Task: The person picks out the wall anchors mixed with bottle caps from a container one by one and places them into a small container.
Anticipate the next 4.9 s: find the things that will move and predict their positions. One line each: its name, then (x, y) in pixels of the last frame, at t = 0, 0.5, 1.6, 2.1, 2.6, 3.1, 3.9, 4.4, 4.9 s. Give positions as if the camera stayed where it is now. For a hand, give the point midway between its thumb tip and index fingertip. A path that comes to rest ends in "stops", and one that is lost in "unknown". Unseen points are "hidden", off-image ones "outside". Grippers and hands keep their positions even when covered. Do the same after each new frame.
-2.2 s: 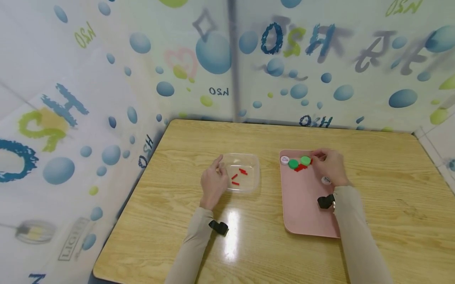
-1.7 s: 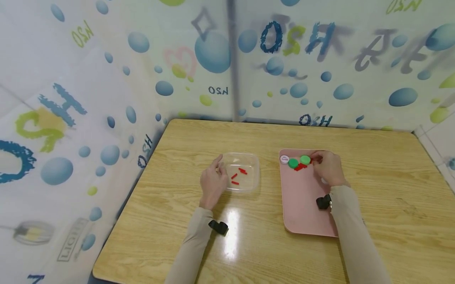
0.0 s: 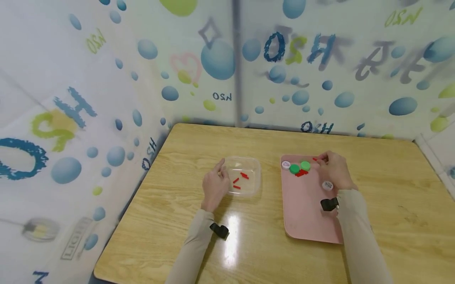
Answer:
red wall anchor: (315, 159) (311, 158) (287, 157) (274, 156) (260, 158) (246, 165) (243, 184) stops
right hand: (314, 161) (310, 161) (286, 160) (274, 158) (260, 160) (245, 168) (242, 167) (257, 162) (272, 160)

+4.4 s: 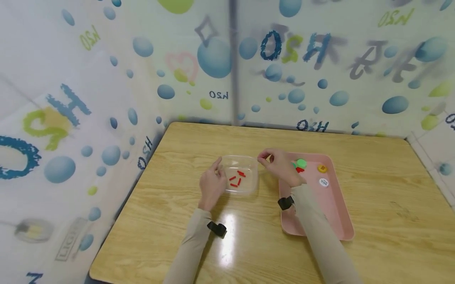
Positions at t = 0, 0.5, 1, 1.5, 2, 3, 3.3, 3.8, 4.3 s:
red wall anchor: hidden hidden hidden hidden hidden (300, 170) (300, 170) (304, 164) (304, 160)
right hand: (254, 160) (269, 158) (289, 157) (301, 161) (299, 166) (300, 175) (302, 174) (305, 168) (305, 165)

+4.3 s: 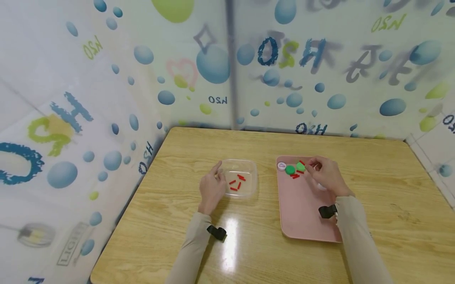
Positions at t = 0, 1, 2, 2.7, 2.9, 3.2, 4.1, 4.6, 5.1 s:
red wall anchor: (302, 163) (275, 159) (245, 167) (246, 192) stops
right hand: (304, 167) (276, 163) (245, 170) (250, 168) (257, 165) (267, 163) (294, 167) (299, 171) (299, 173)

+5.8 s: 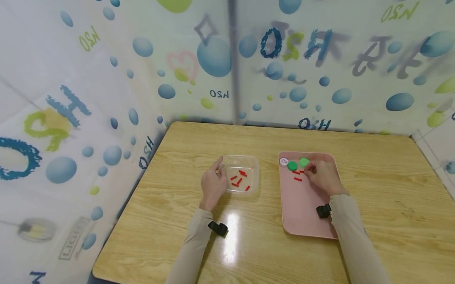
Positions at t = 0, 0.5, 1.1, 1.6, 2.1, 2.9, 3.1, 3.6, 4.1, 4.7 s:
red wall anchor: (302, 171) (303, 168) (306, 160) (302, 157) (294, 153) (278, 151) (272, 152) (254, 155) (242, 168) (242, 168)
right hand: (302, 173) (303, 171) (306, 163) (302, 160) (295, 156) (277, 154) (271, 155) (253, 158) (243, 163) (264, 160)

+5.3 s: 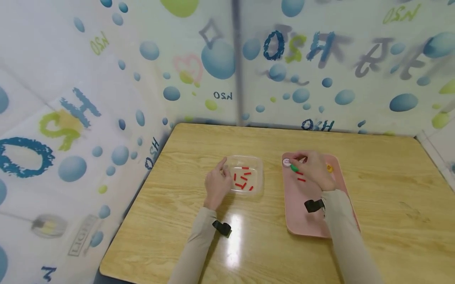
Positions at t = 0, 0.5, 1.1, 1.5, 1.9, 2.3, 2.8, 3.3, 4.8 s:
red wall anchor: (301, 180) (301, 180) (301, 180) (300, 178) (300, 179) (301, 177) (302, 171) (301, 168) (275, 163)
right hand: (286, 161) (297, 164) (298, 176) (298, 181) (299, 181) (300, 180) (301, 172) (300, 171) (274, 167)

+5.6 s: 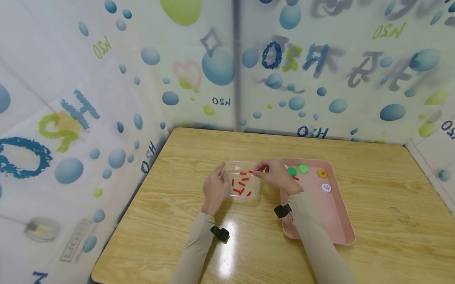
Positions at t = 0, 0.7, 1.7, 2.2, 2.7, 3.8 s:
red wall anchor: (251, 172) (241, 186) stops
right hand: (251, 174) (241, 176) (264, 168) (284, 168) (293, 173) (294, 178)

